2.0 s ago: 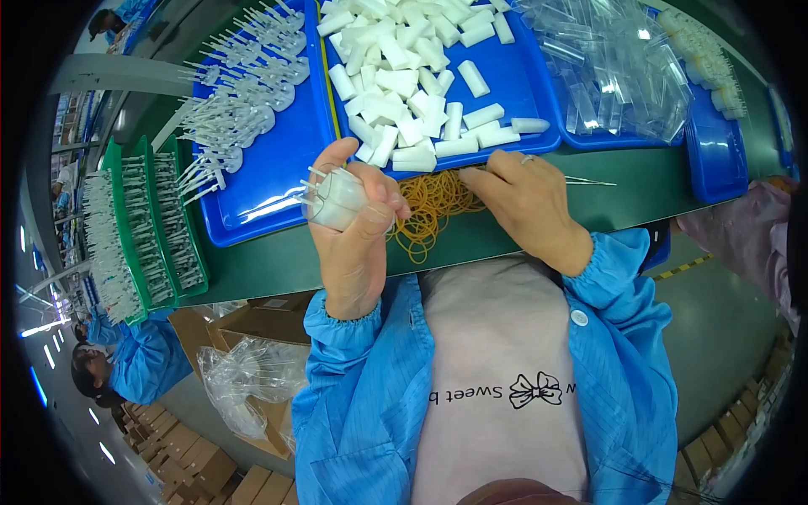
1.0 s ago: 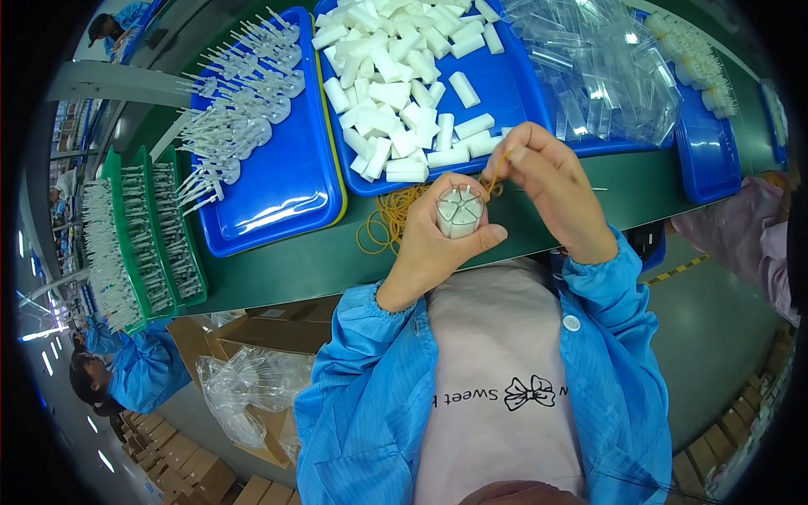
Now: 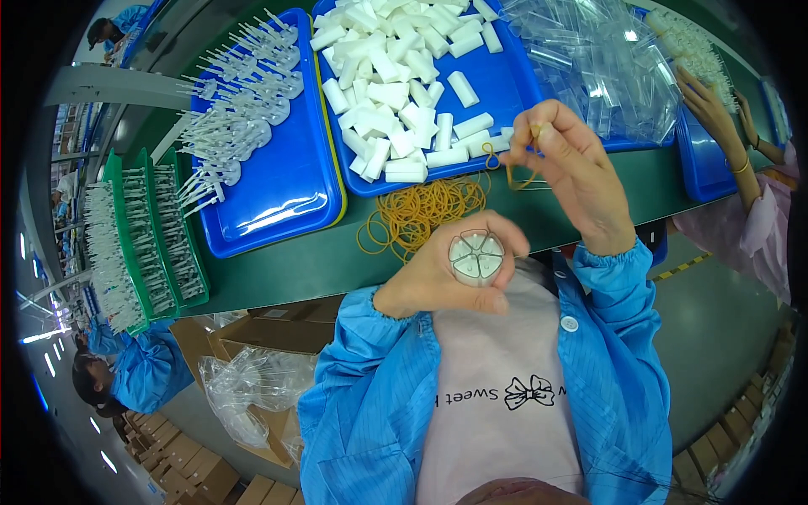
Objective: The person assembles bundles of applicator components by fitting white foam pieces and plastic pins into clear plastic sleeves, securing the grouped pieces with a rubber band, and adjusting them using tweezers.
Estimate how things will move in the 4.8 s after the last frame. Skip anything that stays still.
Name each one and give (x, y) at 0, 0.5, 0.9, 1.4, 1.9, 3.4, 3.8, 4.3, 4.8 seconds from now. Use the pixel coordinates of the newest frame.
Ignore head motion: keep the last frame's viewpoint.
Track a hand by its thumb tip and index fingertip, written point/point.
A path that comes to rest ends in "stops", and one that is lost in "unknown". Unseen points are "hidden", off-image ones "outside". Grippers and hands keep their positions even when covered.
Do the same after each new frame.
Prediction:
foam and pin bundle in clear sleeve: (476, 258) (470, 217) (481, 225) (451, 224) (419, 218) (465, 233) (475, 234) (476, 228) (492, 239)
yellow rubber band: (520, 174) (492, 177) (502, 193) (512, 213) (490, 229) (467, 234) (482, 243) (477, 240) (492, 257)
metal tweezers: (545, 184) (545, 184) (545, 184) (545, 184) (545, 184) (592, 143) (533, 129) (548, 141) (544, 146)
left hand: (514, 302)/(518, 230) (518, 246)/(495, 182) (503, 261)/(503, 216) (492, 267)/(482, 212) (381, 236)/(446, 172) (425, 205)/(488, 177) (464, 223)/(490, 177) (486, 246)/(484, 180) (498, 265)/(497, 193)
right hand: (538, 132)/(526, 138) (509, 169)/(513, 164) (487, 307)/(476, 303) (514, 293)/(504, 287) (571, 220)/(533, 170) (611, 138)/(577, 123) (511, 174)/(499, 162) (508, 191)/(514, 178) (519, 205)/(512, 200)

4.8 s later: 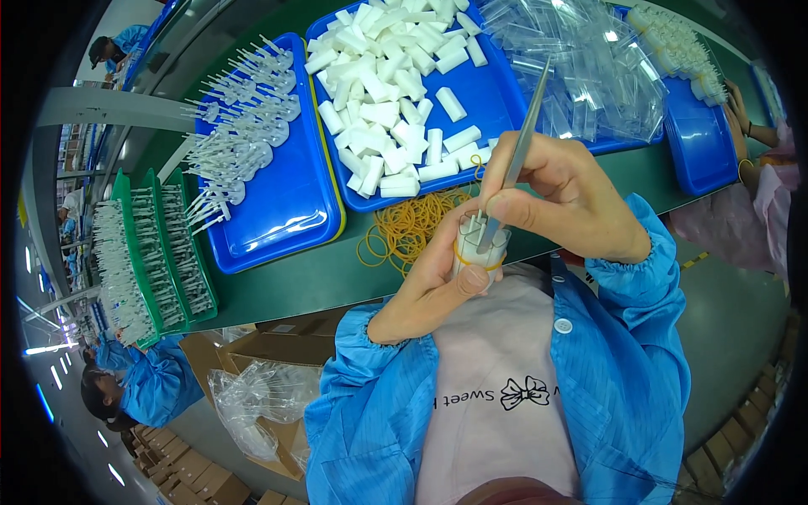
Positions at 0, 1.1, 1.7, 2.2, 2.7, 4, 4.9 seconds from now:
foam and pin bundle in clear sleeve: (481, 246) (464, 212) (470, 205) (470, 201) (465, 197) (472, 231) (486, 242)
yellow rubber band: (481, 264) (459, 231) (463, 226) (464, 224) (459, 223) (472, 241) (488, 248)
metal tweezers: (519, 154) (533, 159) (547, 158) (541, 142) (526, 142) stops
left hand: (484, 270)/(485, 202) (481, 231)/(456, 170) (488, 229)/(463, 167) (488, 225)/(460, 164) (480, 220)/(449, 160) (492, 251)/(488, 190) (463, 225)/(512, 206)
right hand: (496, 212)/(492, 208) (503, 181)/(498, 176) (497, 190)/(493, 181) (515, 166)/(507, 163) (500, 163)/(494, 164) (501, 189)/(500, 180) (512, 168)/(507, 168)

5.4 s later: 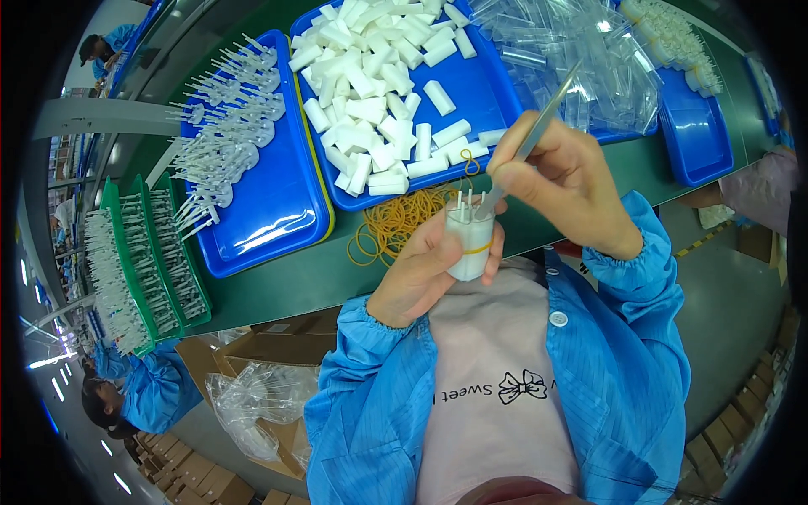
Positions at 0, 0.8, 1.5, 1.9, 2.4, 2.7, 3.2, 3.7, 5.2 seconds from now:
foam and pin bundle in clear sleeve: (468, 242) (472, 242) (470, 241) (462, 236) (467, 252) (471, 259) (448, 248) (464, 246) (480, 239)
yellow rubber band: (473, 250) (472, 246) (470, 243) (462, 239) (467, 257) (471, 258) (453, 246) (460, 265) (480, 245)
metal tweezers: (530, 139) (508, 140) (519, 135) (524, 141) (510, 150) (551, 157) (555, 185) (587, 190) (587, 190)
left hand: (449, 232)/(496, 204) (434, 196)/(502, 202) (423, 194)/(500, 205) (417, 188)/(494, 204) (442, 192)/(497, 216) (451, 192)/(506, 237) (421, 221)/(479, 218) (469, 271)/(496, 219) (486, 299)/(422, 197)
right hand: (499, 179)/(498, 174) (493, 172)/(492, 174) (501, 165)/(499, 168) (495, 180)/(491, 178) (493, 203)/(489, 199) (512, 199)/(501, 187) (582, 185)/(582, 177) (484, 274)/(444, 185) (501, 296)/(488, 181)

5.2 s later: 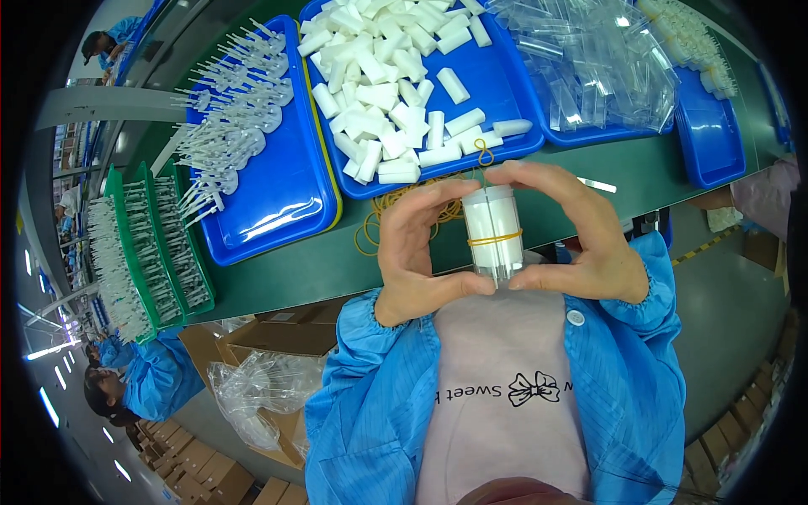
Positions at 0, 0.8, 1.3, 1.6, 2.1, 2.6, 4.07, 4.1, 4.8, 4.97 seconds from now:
foam and pin bundle in clear sleeve: (494, 232) (474, 212) (490, 215) (493, 201) (490, 195) (491, 204) (718, 81) stops
yellow rubber band: (494, 239) (474, 209) (489, 212) (493, 194) (487, 184) (506, 189) hidden hidden hidden hidden
left hand: (497, 294)/(435, 186) (475, 262)/(398, 157) (488, 269)/(445, 149) (499, 269)/(447, 143) (495, 242)/(444, 138) (493, 238)/(470, 148) (362, 227)/(362, 200) (361, 227)/(362, 201) (352, 211)/(358, 202) (343, 211)/(351, 202)
right hand: (513, 292)/(504, 172) (505, 283)/(494, 155) (515, 255)/(502, 178) (510, 240)/(505, 174) (519, 221)/(491, 156) (519, 284)/(511, 153) (702, 80)/(722, 76) (701, 79)/(723, 76) (720, 109)/(727, 104) (718, 108)/(728, 101)

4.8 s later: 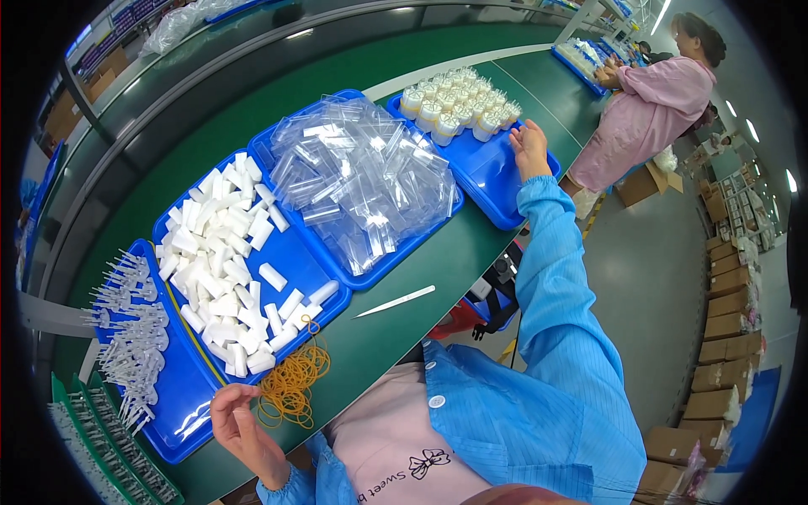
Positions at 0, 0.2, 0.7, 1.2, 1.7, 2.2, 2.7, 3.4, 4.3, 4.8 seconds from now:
plastic base with pins: hidden hidden hidden hidden hidden (135, 356) (251, 411) (290, 393) (263, 393) (278, 381)
white foam piece: (273, 276) (273, 276) (273, 276) (273, 276) (273, 276) (274, 262) (276, 309) (291, 345) (265, 379) (286, 368)
white foam piece: (290, 304) (290, 304) (290, 304) (290, 304) (290, 304) (290, 304) (290, 304) (290, 304) (269, 276) (254, 314)
left hand: (239, 403)/(242, 394) (234, 404)/(237, 395) (233, 407)/(234, 397) (178, 384)/(165, 365) (172, 375)/(170, 351) (155, 358)/(145, 349) (256, 430)/(239, 421) (291, 415)/(278, 401) (265, 412)/(252, 401) (276, 401)/(267, 389)
right hand: (517, 132)/(524, 120) (515, 133)/(524, 118) (511, 138)/(518, 122) (645, 497)/(659, 501) (601, 500)/outside (270, 271)/(266, 252) (279, 295)/(267, 289) (288, 317)/(284, 315) (281, 276)/(273, 273) (268, 304)/(241, 276)

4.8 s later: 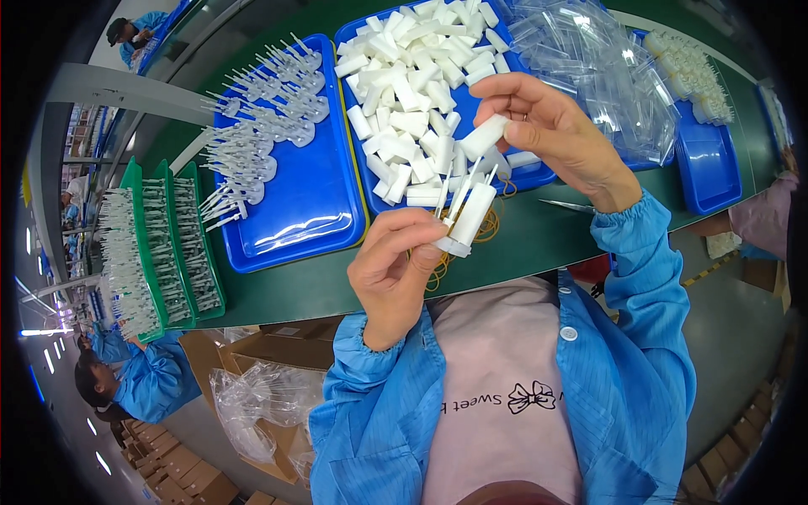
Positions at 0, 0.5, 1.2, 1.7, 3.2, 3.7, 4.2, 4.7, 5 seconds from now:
plastic base with pins: (458, 223) (458, 225) (435, 216) (456, 221) (446, 218) (473, 223) (467, 237) stops
white foam piece: (472, 215) (474, 225) (449, 207) (470, 217) hidden hidden hidden hidden hidden
white foam piece: (484, 136) (488, 172) (437, 202) hidden hidden hidden hidden hidden hidden
white foam piece: hidden hidden hidden (495, 135) (458, 205) (488, 210) hidden hidden hidden
white foam piece: hidden hidden hidden hidden (495, 111) (484, 150) (488, 230) stops
left hand: (440, 246)/(439, 228) (445, 251)/(451, 242) (430, 238)/(419, 222) (451, 246)/(448, 234) (431, 240)/(433, 223) (453, 236)/(459, 218) (465, 263)/(454, 222) (454, 265)/(471, 251) (453, 270)/(470, 255)
right hand: (509, 133)/(473, 95) (503, 148)/(477, 150) (511, 153)/(498, 138) (504, 134)/(476, 107) (503, 106)/(480, 87) (497, 129)/(468, 123) (501, 211)/(488, 192) (508, 119)/(489, 105) (511, 128)/(497, 114)

